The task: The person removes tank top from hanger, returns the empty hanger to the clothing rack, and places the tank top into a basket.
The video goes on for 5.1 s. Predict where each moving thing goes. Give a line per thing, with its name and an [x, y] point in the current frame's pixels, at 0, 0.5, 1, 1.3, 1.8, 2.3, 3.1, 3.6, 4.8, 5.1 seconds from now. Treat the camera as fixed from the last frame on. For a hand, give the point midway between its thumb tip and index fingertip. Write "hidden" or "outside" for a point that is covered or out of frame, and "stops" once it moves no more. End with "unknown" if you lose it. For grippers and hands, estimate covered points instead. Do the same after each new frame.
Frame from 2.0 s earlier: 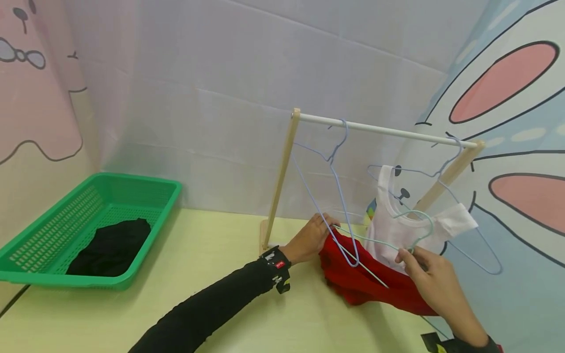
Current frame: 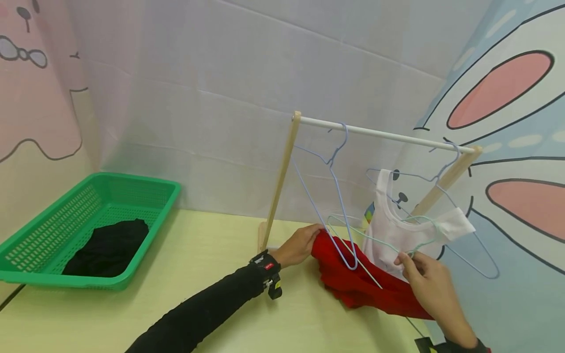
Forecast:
red tank top: [360, 279] [356, 281] [354, 283] [354, 283] [347, 270] [341, 266] [340, 265] [344, 272] [345, 280] [345, 282]
mint green wire hanger: [395, 268] [386, 261] [379, 257] [376, 257] [375, 257] [374, 256] stops
left hand: [322, 232] [331, 249] [347, 270] [359, 288] [377, 290] [387, 291] [389, 296] [386, 310] [372, 336] [369, 338]
right hand: [398, 260] [389, 251] [380, 248] [377, 245] [376, 246] [377, 245] [375, 244] [375, 244] [369, 243] [369, 244]

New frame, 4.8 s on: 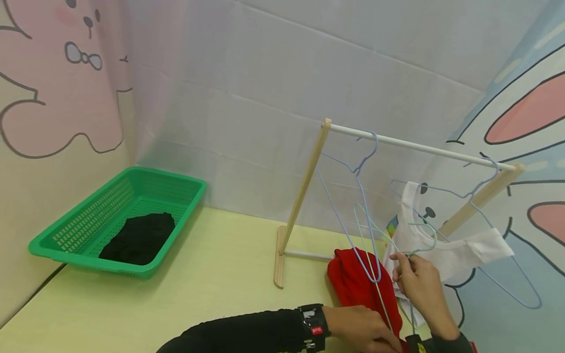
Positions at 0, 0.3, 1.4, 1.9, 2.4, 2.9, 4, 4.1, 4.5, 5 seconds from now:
red tank top: [365, 292] [364, 294] [362, 294] [362, 294] [366, 298] [368, 298] [367, 301] [367, 300] [368, 302] [369, 308]
left hand: outside outside outside [376, 336] [377, 311] [376, 307] [372, 317] [371, 317] [369, 319] [369, 313]

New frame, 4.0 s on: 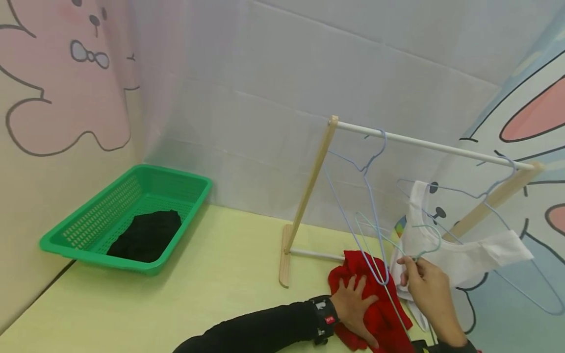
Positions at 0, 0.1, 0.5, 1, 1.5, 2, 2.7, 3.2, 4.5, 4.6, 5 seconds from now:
red tank top: [374, 302] [374, 301] [375, 304] [376, 310] [371, 308] [362, 312] [357, 320] [351, 324] [334, 310] [334, 309] [327, 298]
mint green wire hanger: [399, 275] [399, 274] [398, 275] [399, 275] [402, 274] [405, 275] [408, 275] [410, 277] [411, 271] stops
left hand: [379, 319] [378, 319] [376, 320] [376, 315] [366, 323] [359, 334] [354, 341] [343, 333] [318, 296] [318, 295] [313, 283]
right hand: [401, 260] [400, 260] [400, 260] [401, 261] [405, 261] [406, 260] [411, 261] [413, 261] [413, 256] stops

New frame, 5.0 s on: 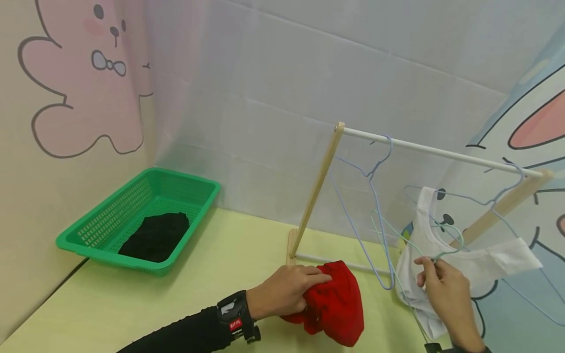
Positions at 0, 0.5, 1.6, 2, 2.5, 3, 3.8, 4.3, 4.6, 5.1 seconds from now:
red tank top: [332, 302] [329, 296] [324, 290] [321, 287] [311, 283] [304, 278] [285, 263] [275, 257] [270, 253] [263, 249]
mint green wire hanger: [418, 275] [421, 275] [423, 271] [422, 268] [422, 266] [423, 263] [424, 261] [425, 259] stops
left hand: [318, 287] [317, 282] [310, 274] [307, 273] [297, 270] [288, 266] [270, 254] [262, 249] [258, 246] [252, 243]
right hand: [419, 260] [422, 259] [424, 254] [423, 252] [422, 250] [424, 247] [428, 245] [428, 242] stops

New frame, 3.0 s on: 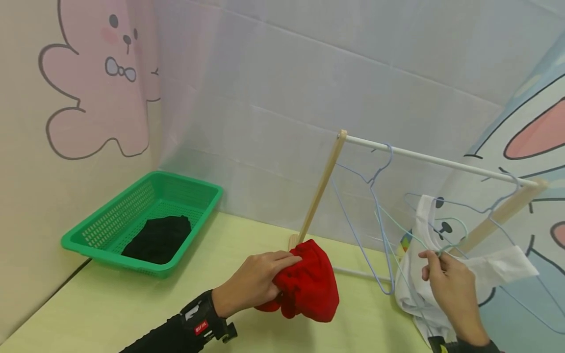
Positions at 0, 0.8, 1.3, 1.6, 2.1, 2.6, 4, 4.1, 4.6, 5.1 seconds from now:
red tank top: [305, 281] [287, 266] [278, 260] [272, 256] [266, 252] [259, 248] [249, 241] [249, 241] [248, 239] [245, 236]
left hand: [290, 270] [272, 257] [265, 251] [260, 248] [254, 246] [246, 241] [232, 234] [232, 234] [231, 233] [229, 230]
right hand: [424, 253] [427, 250] [427, 247] [426, 245] [428, 245] [431, 244] stops

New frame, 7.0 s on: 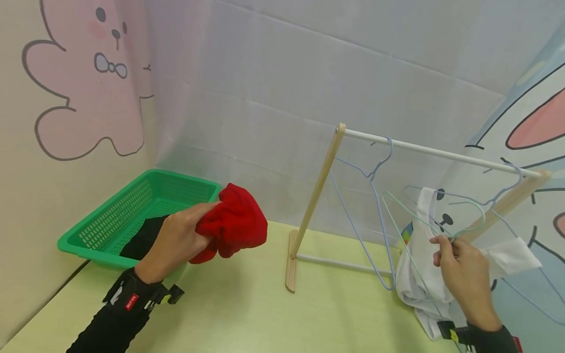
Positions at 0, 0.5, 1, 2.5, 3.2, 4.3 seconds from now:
red tank top: [231, 223] [222, 218] [214, 214] [187, 204] [180, 203] [169, 202]
mint green wire hanger: [434, 255] [437, 253] [439, 250] [444, 231] [443, 222] [443, 213]
left hand: [214, 219] [205, 214] [197, 210] [171, 201] [163, 201] [151, 201]
right hand: [437, 238] [440, 238] [444, 234] [446, 214] [444, 203] [445, 197]

